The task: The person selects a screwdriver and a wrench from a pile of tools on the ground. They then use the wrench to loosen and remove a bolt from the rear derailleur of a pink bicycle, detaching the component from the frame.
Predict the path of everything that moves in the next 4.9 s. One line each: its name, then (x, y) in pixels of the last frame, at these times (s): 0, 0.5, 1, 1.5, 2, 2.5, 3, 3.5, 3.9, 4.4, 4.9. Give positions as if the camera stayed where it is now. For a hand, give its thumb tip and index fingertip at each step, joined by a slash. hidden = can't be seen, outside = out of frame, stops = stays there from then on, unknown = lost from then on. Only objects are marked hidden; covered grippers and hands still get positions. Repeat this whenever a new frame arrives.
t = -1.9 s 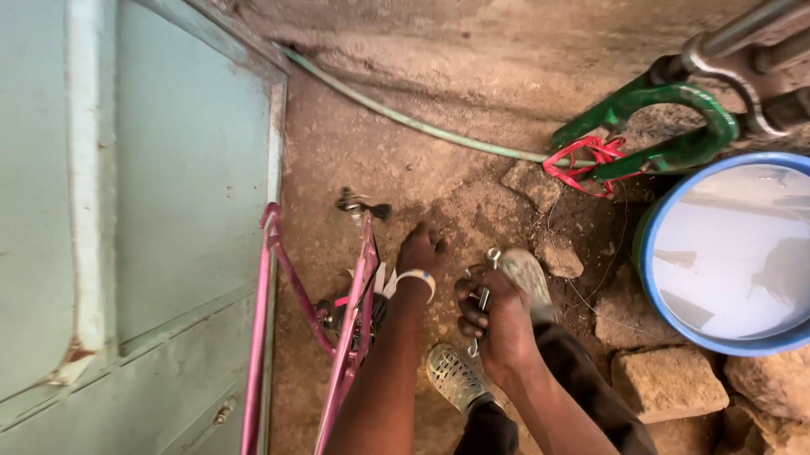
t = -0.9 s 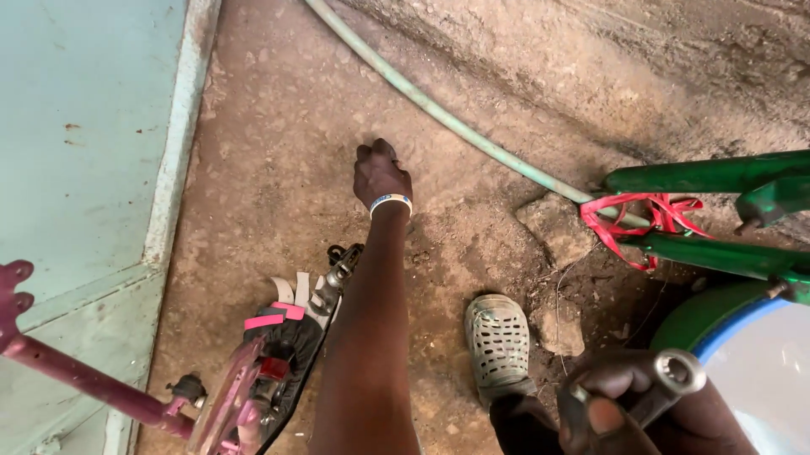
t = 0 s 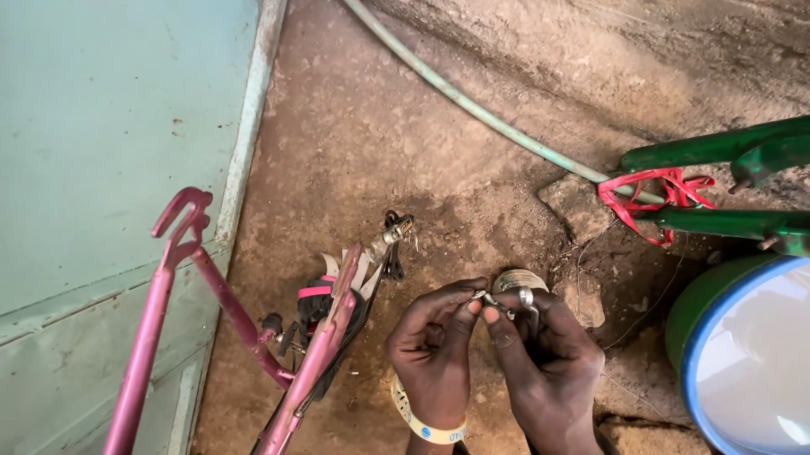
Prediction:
metal socket wrench: (529, 310) (499, 324) (486, 342) (476, 349) (470, 354) (465, 356) (460, 344) (462, 360) (468, 362) (472, 367) (478, 374)
small bolt with nut: (483, 297) (458, 322) (448, 345) (437, 354) (436, 355) (432, 361) (410, 350) (414, 363) (420, 371) (431, 374) (432, 384)
left hand: (477, 302)/(472, 294) (452, 333)/(449, 321) (446, 357)/(446, 338) (433, 366)/(432, 352) (434, 366)/(431, 350) (428, 369)/(429, 357) (408, 362)/(401, 346) (404, 374)/(403, 364) (410, 383)/(411, 375) (425, 387)/(424, 375) (426, 395)/(425, 384)
right hand: (490, 318)/(498, 306) (466, 337)/(470, 326) (458, 352)/(456, 339) (448, 357)/(455, 369) (446, 360)/(449, 351) (446, 358)/(446, 365) (425, 356)/(428, 346) (427, 367)/(429, 352) (435, 371)/(434, 359) (441, 381)/(444, 376) (443, 391)/(446, 383)

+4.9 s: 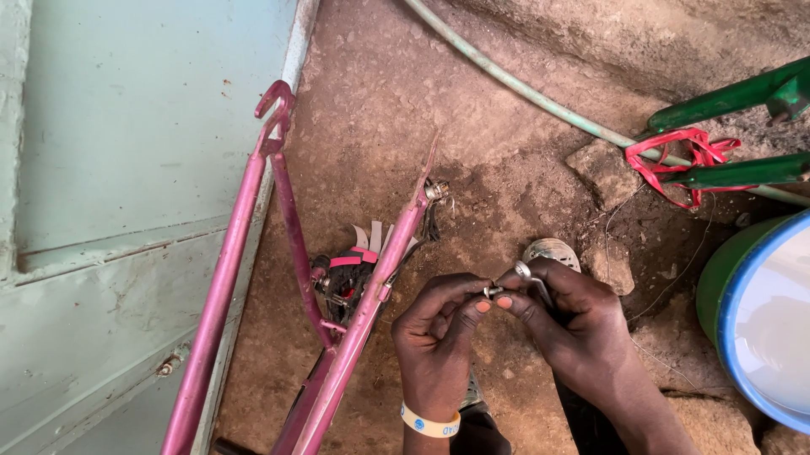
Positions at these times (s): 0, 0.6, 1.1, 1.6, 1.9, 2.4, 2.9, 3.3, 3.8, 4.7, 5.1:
metal socket wrench: (535, 282) (534, 284) (547, 271) (532, 264) (528, 265) (525, 257) (523, 246) (527, 245) (534, 250) (601, 366) (630, 428)
small bolt with nut: (491, 292) (486, 295) (489, 287) (488, 277) (488, 274) (499, 268) (499, 259) (492, 253) (500, 254) hidden hidden
rear derailleur with cable: (434, 197) (434, 197) (434, 197) (434, 197) (434, 197) (434, 197) (434, 197) (434, 197) (435, 197) outside outside
left hand: (487, 299)/(487, 288) (482, 300)/(483, 293) (486, 294)/(484, 282) (483, 283)/(482, 269) (480, 279)/(481, 262) (487, 271)/(466, 239) (488, 261)/(476, 236) (459, 257)/(447, 241) (451, 201)/(441, 214) outside outside
right hand: (501, 301)/(503, 293) (495, 301)/(494, 301) (524, 265)/(508, 295) (514, 263)/(500, 289) (514, 269)/(500, 289) (511, 260)/(495, 288) (506, 252)/(517, 276) (500, 250)/(498, 269) (513, 260)/(495, 243) (554, 381)/(563, 390) (583, 440)/(586, 440)

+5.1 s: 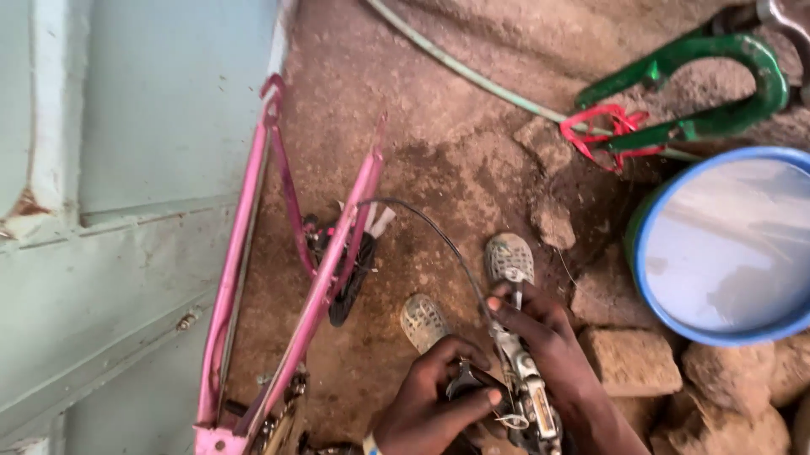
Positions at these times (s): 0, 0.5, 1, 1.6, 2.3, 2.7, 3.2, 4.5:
metal socket wrench: (518, 293) (537, 291) (517, 356) (534, 355) (561, 351) (542, 372) (526, 363) (482, 383)
rear derailleur with cable: (521, 389) (500, 378) (477, 368) (475, 356) (476, 357) (495, 355) (479, 355) (463, 371)
left hand: (497, 392)/(486, 367) (495, 388)/(482, 370) (470, 384)/(465, 364) (483, 355)/(473, 336) (486, 366)/(483, 343) (493, 366)/(510, 342) (501, 376)/(479, 328) (487, 393)/(483, 348)
right hand: (490, 303)/(494, 305) (506, 293)/(509, 293) (499, 370)/(491, 356) (518, 353)/(505, 352) (518, 357)/(529, 345) (520, 374)/(511, 355) (529, 370)/(518, 384) (495, 397)/(493, 395)

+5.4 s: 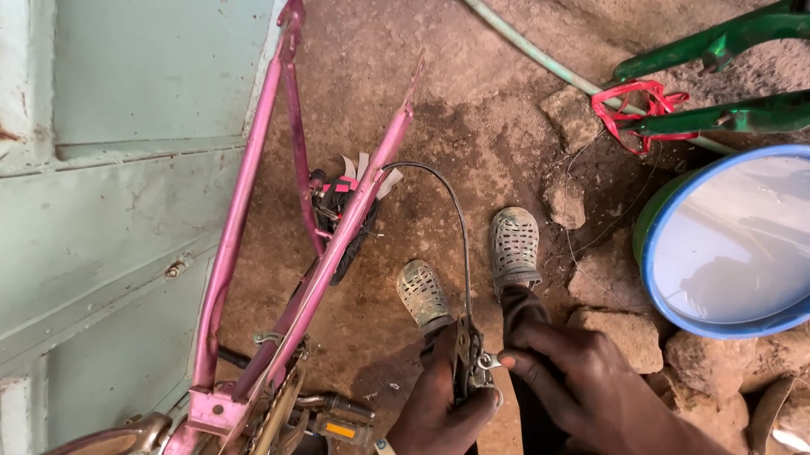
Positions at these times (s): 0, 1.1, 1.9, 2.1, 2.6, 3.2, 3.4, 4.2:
metal socket wrench: (494, 363) (514, 336) (496, 380) (502, 358) (508, 279) (548, 233) (523, 244) (521, 265)
rear derailleur with cable: (470, 360) (490, 371) (483, 364) (483, 340) (496, 263) (495, 234) (498, 235) (493, 256)
left hand: (489, 390)/(489, 347) (517, 407)/(507, 322) (503, 384)/(497, 321) (502, 372)/(510, 343) (516, 286)/(505, 220) (501, 255)/(496, 181) (505, 259)/(503, 189) (513, 282)/(515, 236)
right hand: (503, 364)/(523, 374) (507, 319)/(554, 334) (500, 379)/(527, 406) (510, 339)/(507, 347) (524, 283)/(526, 308) (539, 240)/(540, 241) (524, 251)/(528, 274) (507, 278)/(524, 274)

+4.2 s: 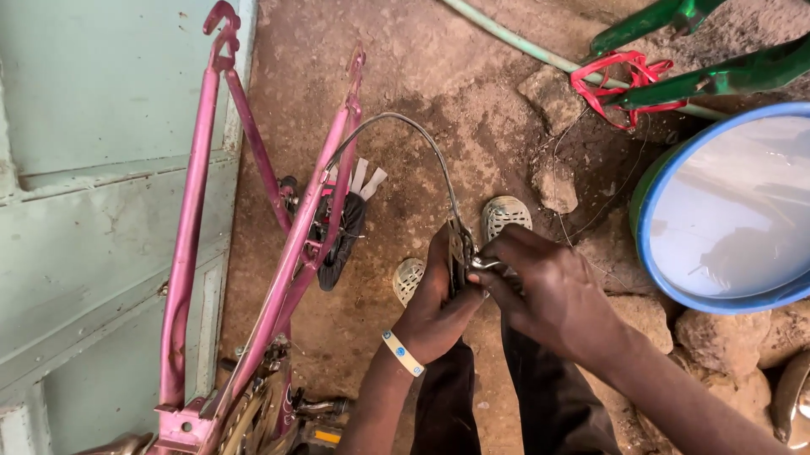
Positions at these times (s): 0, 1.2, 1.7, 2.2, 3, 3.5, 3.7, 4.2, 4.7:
metal socket wrench: (489, 263) (502, 294) (508, 296) (504, 292) (521, 305) (517, 320) (518, 325) (523, 312) (520, 316)
rear derailleur with cable: (461, 255) (462, 266) (461, 283) (457, 291) (471, 295) (464, 300) (470, 304) (473, 300) (467, 311)
left hand: (483, 281)/(483, 233) (468, 285)/(473, 275) (460, 295)/(464, 289) (456, 298)/(459, 275) (483, 308)/(480, 286) (467, 308)/(468, 284) (455, 287)/(477, 273) (468, 283)/(488, 270) (463, 289)/(475, 290)
right hand: (475, 277)/(493, 272) (478, 301)/(488, 288) (491, 294)/(481, 292) (472, 312)/(486, 314) (499, 312)/(493, 315) (501, 326)/(504, 319) (503, 324)/(508, 316) (499, 313)/(496, 303) (488, 328)/(489, 309)

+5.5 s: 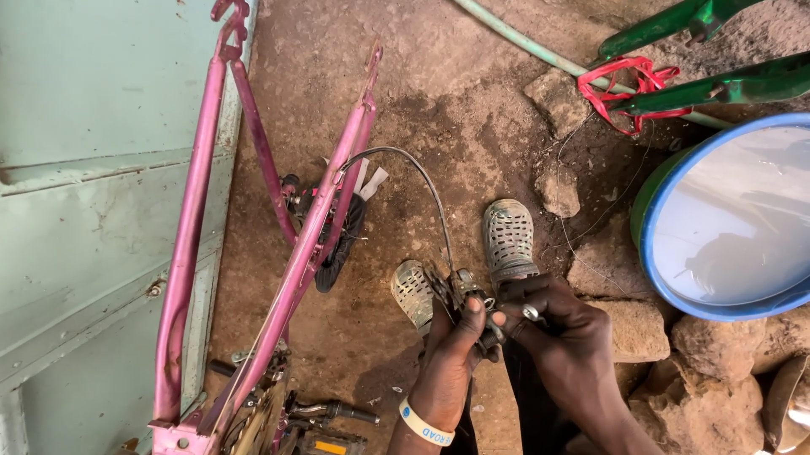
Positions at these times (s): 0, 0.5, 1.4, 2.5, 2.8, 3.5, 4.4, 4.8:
metal socket wrench: (535, 316) (532, 304) (507, 292) (513, 322) (517, 311) (552, 243) (571, 241) (552, 266)
rear derailleur with cable: (468, 307) (450, 308) (454, 312) (462, 315) (432, 280) (474, 244) (490, 252) (489, 250)
left hand: (476, 301)/(476, 290) (477, 311)/(458, 280) (472, 325)/(462, 285) (489, 346)/(471, 283) (453, 304)/(452, 277) (488, 268)/(487, 241) (504, 261)/(508, 231) (503, 266)/(501, 235)
right hand: (496, 316)/(500, 315) (505, 312)/(495, 299) (479, 305)/(477, 298) (496, 332)/(486, 318) (489, 317)/(476, 291) (521, 247)/(528, 255) (526, 253)/(531, 208) (531, 227)/(526, 242)

